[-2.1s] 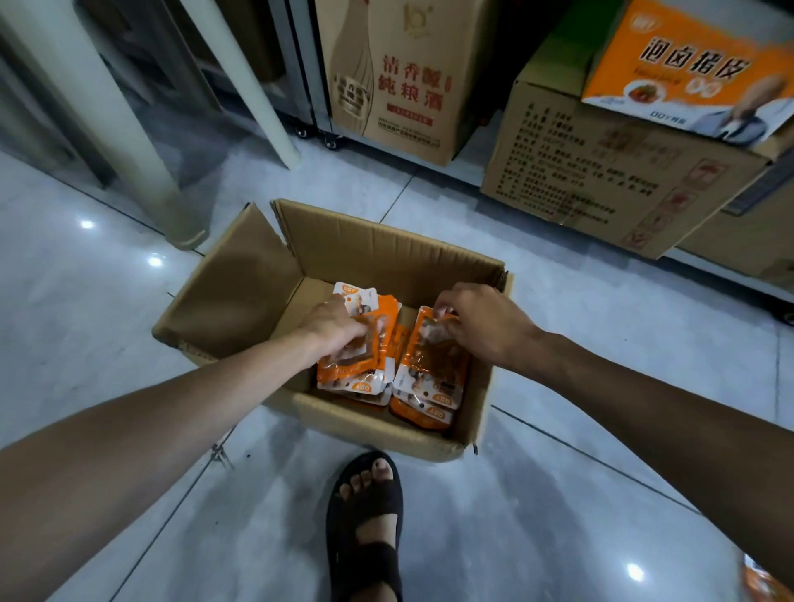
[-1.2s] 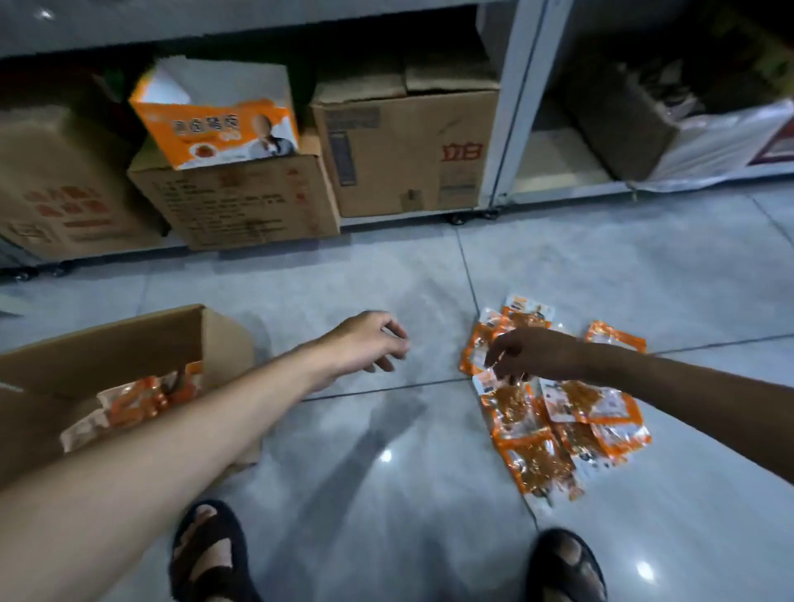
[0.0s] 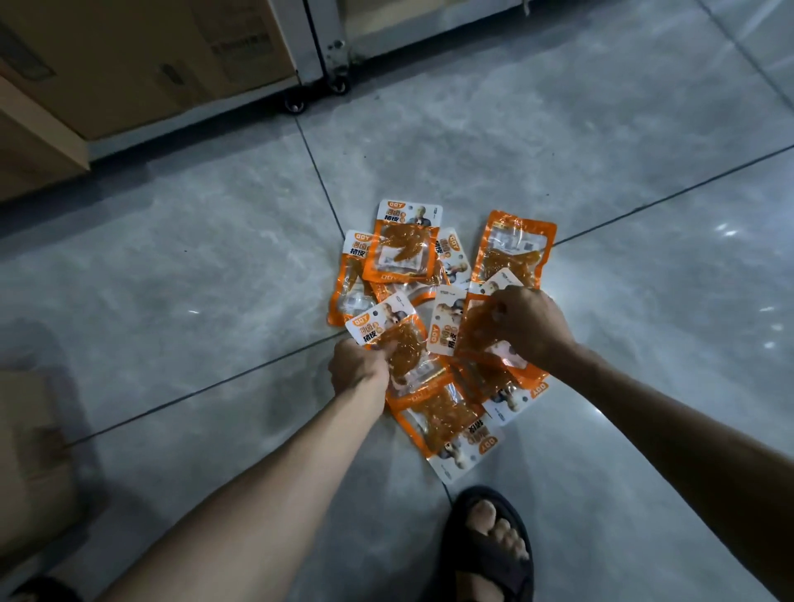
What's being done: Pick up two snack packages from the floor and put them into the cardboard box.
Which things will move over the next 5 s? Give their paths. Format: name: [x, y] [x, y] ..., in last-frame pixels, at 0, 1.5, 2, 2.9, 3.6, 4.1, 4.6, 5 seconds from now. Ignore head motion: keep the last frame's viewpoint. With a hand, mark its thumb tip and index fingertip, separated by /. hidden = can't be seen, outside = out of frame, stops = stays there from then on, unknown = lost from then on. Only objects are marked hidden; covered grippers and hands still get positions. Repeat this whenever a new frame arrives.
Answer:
bunch of orange snack packets: [401, 350] [325, 357] outside outside outside outside outside outside
orange snack packet: [475, 325] [431, 351] [22, 231] outside outside outside outside hidden
left hand: [394, 341]/[375, 347] [316, 334]/[306, 329] outside outside outside outside outside outside
right hand: [483, 320]/[489, 308] [432, 329]/[435, 320] outside outside outside outside outside [287, 331]/[262, 331]

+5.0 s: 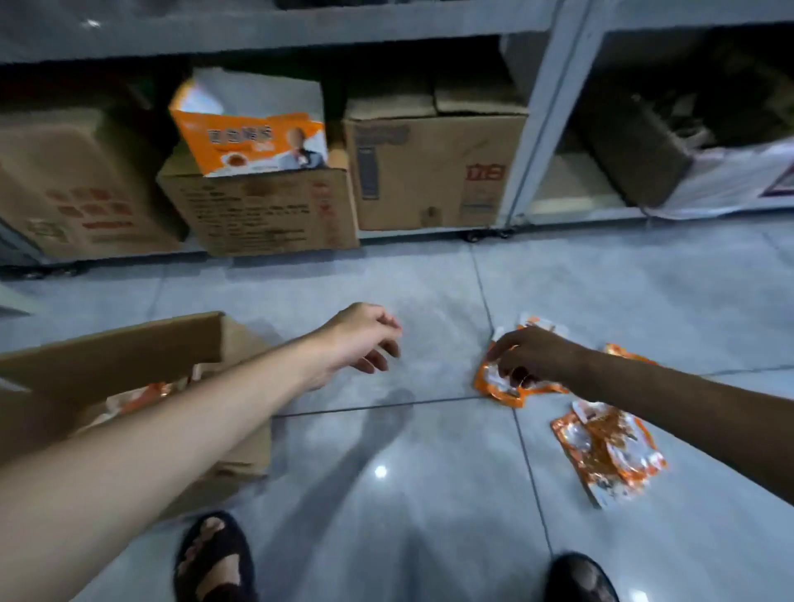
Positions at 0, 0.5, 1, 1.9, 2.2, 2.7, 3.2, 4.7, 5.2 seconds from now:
orange snack packet stack: [538, 330] [538, 330] [544, 346] [546, 367] [548, 371] [547, 375] [526, 363] [31, 458] [131, 439]
orange snack packet: [620, 438] [613, 426] [614, 431] [605, 450] [594, 456] [589, 452] [569, 447] hidden [184, 417]
left hand: [403, 335]/[407, 336] [529, 384]/[523, 382] [555, 349]/[520, 329] [554, 371]/[539, 343] [557, 372]/[546, 337] [562, 377]/[540, 348] [529, 358]/[522, 348] [22, 439]/[21, 437] [101, 432]/[92, 431]
right hand: [517, 373]/[501, 369] [605, 429]/[642, 410] [626, 433]/[639, 428] [620, 439]/[614, 435] [609, 442]/[612, 440] [607, 443]/[611, 441] [572, 429]/[568, 426] unknown

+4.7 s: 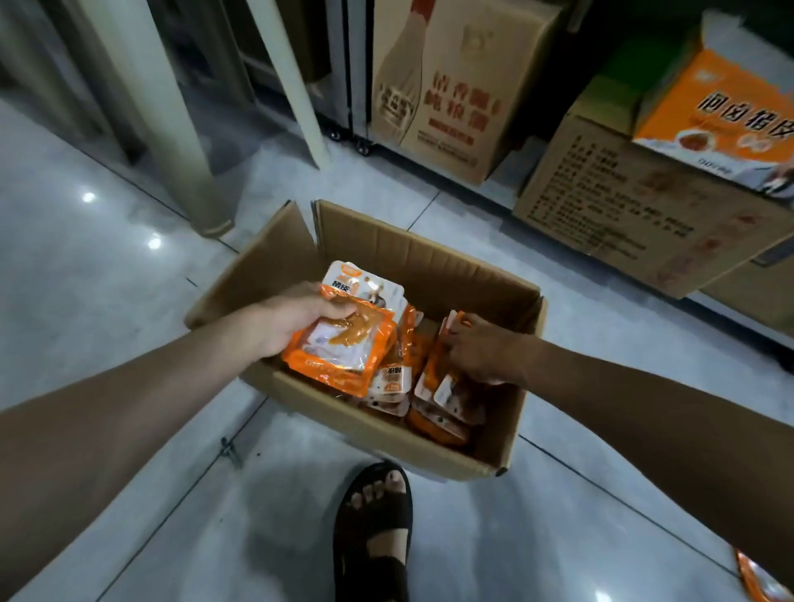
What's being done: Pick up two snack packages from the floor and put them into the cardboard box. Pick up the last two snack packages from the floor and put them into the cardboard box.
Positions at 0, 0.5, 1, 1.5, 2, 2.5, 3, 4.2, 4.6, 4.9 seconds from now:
orange snack packet stack: [347, 330] [386, 353] [389, 369] stops
orange snack packet: hidden [452, 373] [466, 388] stops
orange snack packet: [781, 578] [781, 578] [781, 578] [781, 578] [781, 578] outside outside outside [750, 366] [481, 283]
orange snack packet: outside outside outside outside outside outside outside outside outside [624, 363]
orange snack packet: outside outside outside outside outside outside outside outside outside [632, 372]
left hand: [348, 307]/[351, 305] [375, 332]/[358, 321] [529, 327]/[522, 321] outside outside outside outside/[793, 552] outside [793, 378]/[759, 337] [484, 281]/[483, 265]

